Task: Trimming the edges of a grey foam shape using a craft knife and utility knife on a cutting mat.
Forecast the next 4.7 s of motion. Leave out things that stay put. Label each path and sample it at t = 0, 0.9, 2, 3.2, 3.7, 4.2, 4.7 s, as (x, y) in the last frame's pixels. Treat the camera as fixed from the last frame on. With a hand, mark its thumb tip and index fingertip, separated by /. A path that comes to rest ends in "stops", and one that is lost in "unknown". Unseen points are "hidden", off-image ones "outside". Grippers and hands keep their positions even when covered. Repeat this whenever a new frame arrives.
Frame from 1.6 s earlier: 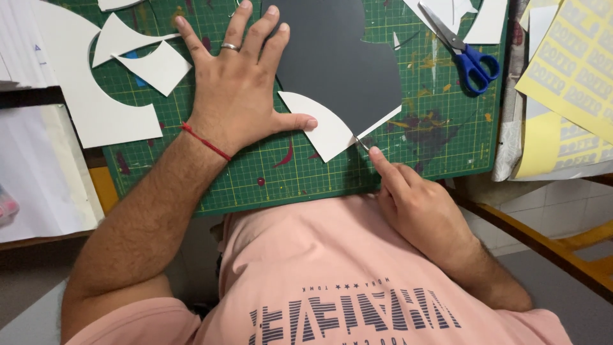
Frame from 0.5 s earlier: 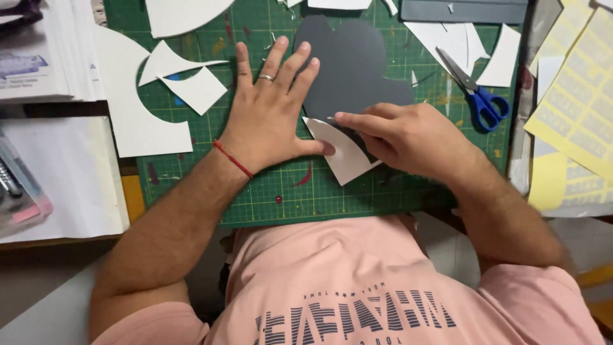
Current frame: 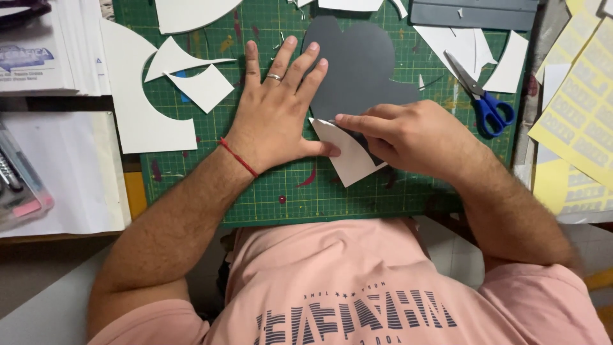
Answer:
yellow utility knife: (352, 125) (353, 128) (364, 135) (374, 146) (380, 150) (383, 153) (386, 158)
right hand: (369, 134)/(339, 120) (373, 147)/(342, 119) (377, 156)/(354, 127) (395, 170)/(367, 138) (395, 173)/(372, 143) (398, 176)/(375, 145) (402, 181)/(380, 148)

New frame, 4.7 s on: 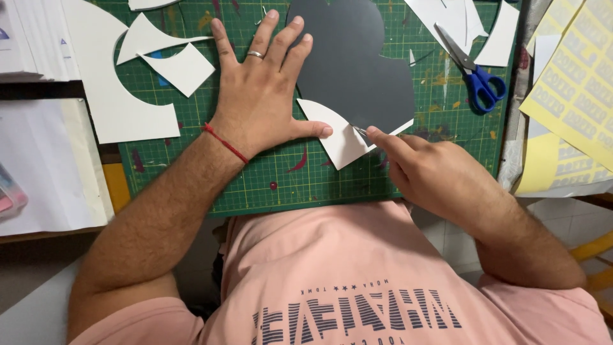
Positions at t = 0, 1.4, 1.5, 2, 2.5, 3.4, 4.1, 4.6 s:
yellow utility knife: (377, 139) (383, 149) (383, 150) (385, 155) (387, 159) (392, 168) (453, 75) (461, 103)
white curved fin-shaped foam offcut: (335, 135) (335, 135) (335, 135) (335, 135) (335, 135) (337, 134) (342, 140) (308, 157)
left hand: (331, 135)/(308, 37) (332, 133)/(307, 36) (333, 133)/(307, 37) (334, 132)/(306, 36) (333, 131)/(307, 36) (329, 140)/(307, 34) (349, 200)/(341, 125) (337, 190)/(312, 155)
right hand: (395, 162)/(371, 129) (397, 173)/(378, 141) (397, 174)/(379, 141) (396, 180)/(380, 146) (396, 184)/(383, 150) (403, 199)/(391, 162) (445, 103)/(455, 75) (372, 147)/(378, 112)

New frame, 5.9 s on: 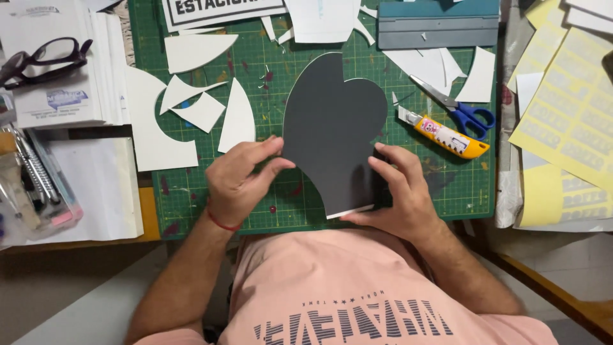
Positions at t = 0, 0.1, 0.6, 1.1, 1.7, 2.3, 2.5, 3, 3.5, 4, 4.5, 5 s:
grey foam shape: (335, 134) (338, 133) (342, 141) (355, 125) (335, 152) (377, 140) (368, 147) (359, 149) (319, 169) (300, 164) (312, 148) (304, 122)
white curved fin-shaped foam offcut: (238, 120) (238, 120) (238, 120) (238, 120) (238, 120) (238, 120) (234, 105) (222, 86) (216, 95) stops
white four-sided foam scrap: (203, 112) (203, 112) (203, 112) (203, 112) (203, 112) (203, 112) (197, 98) (186, 64) stops
white pointed triangular foam scrap: (179, 92) (179, 92) (179, 92) (179, 92) (179, 92) (179, 92) (180, 82) (173, 44) stops
left hand: (291, 164)/(280, 143) (274, 149)/(268, 135) (313, 156)/(309, 131) (333, 190)/(323, 184) (279, 165)/(291, 180) (269, 148)/(230, 108) (248, 132)/(200, 92) (252, 124)/(228, 91) (295, 162)/(289, 151) (219, 169)/(247, 171) (295, 167)/(272, 141) (273, 131)/(263, 99)
right hand: (341, 214)/(371, 157) (345, 217)/(378, 160) (349, 191)/(374, 162) (395, 144)/(387, 172) (394, 176)/(355, 173) (379, 160)/(387, 163) (374, 166)/(380, 165) (370, 177)/(372, 162) (399, 150)/(380, 171) (352, 206)/(352, 192) (373, 217)/(357, 153) (431, 143)/(445, 110)

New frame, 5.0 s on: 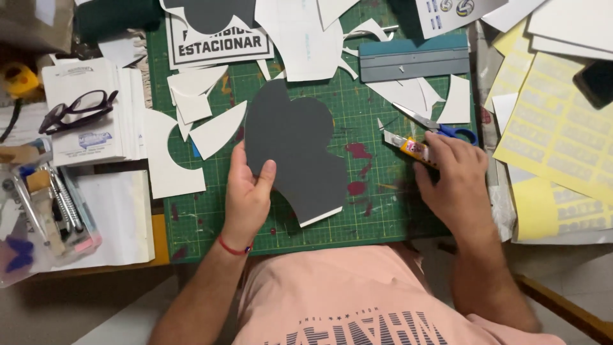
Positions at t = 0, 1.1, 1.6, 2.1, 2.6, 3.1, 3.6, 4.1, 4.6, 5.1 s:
grey foam shape: (297, 151) (324, 162) (289, 134) (286, 134) (295, 141) (317, 147) (318, 140) (317, 143) (324, 138) (347, 118)
left hand: (270, 160)/(261, 133) (289, 174)/(287, 149) (261, 165)/(252, 145) (249, 155)/(242, 131) (260, 159)/(255, 136) (285, 164)/(270, 142) (309, 185)/(302, 157) (299, 180)/(294, 153) (354, 224)/(340, 180) (343, 206)/(317, 173)
right hand: (418, 164)/(427, 134) (437, 119)/(376, 116) (314, 279)/(286, 248) (363, 192)/(373, 158) (367, 190)/(364, 179) (360, 194)/(357, 174) (318, 232)/(312, 215) (343, 202)/(352, 173) (365, 193)/(359, 167) (376, 192)/(372, 163)

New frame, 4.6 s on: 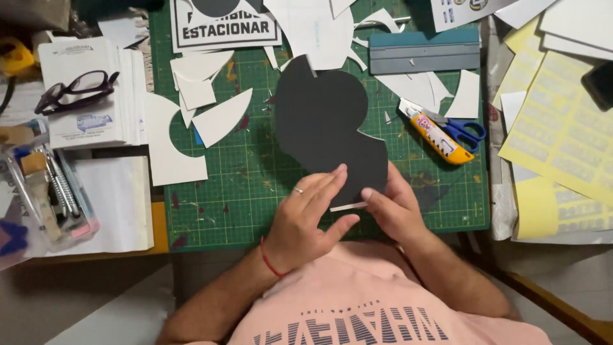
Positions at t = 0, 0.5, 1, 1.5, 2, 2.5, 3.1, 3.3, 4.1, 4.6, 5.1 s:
grey foam shape: (330, 129) (355, 110) (359, 108) (313, 182) (296, 174) (296, 170) (295, 166) (290, 167) (296, 169) stops
teal and grey plastic squeegee: (424, 52) (424, 52) (424, 52) (424, 52) (424, 52) (423, 50) (376, 132) (344, 159) stops
left hand: (360, 217)/(348, 173) (348, 200)/(325, 165) (340, 197)/(317, 164) (339, 194)/(369, 179) (330, 199)/(324, 141) (334, 198)/(320, 142) (324, 169)/(305, 135) (341, 176)/(316, 128) (344, 181)/(337, 131) (337, 220)/(339, 141) (339, 219)/(340, 141)
right hand: (369, 187)/(365, 161) (381, 187)/(378, 156) (382, 180)/(377, 150) (368, 181)/(356, 163) (421, 144)/(424, 123) (417, 73)/(419, 39) (404, 125)/(397, 123) (356, 164)/(350, 138) (344, 217)/(344, 183) (343, 217)/(349, 184) (344, 217)/(349, 184)

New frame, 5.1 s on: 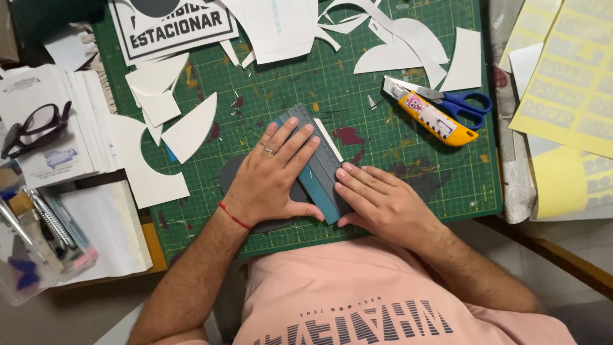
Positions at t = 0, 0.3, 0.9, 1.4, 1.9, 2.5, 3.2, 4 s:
right hand: (334, 221)/(334, 186) (332, 222)/(334, 186) (332, 222)/(334, 186) (331, 221)/(334, 186) (332, 222)/(335, 188) (332, 221)/(334, 186) (366, 192)/(371, 149) (460, 118)/(460, 92)

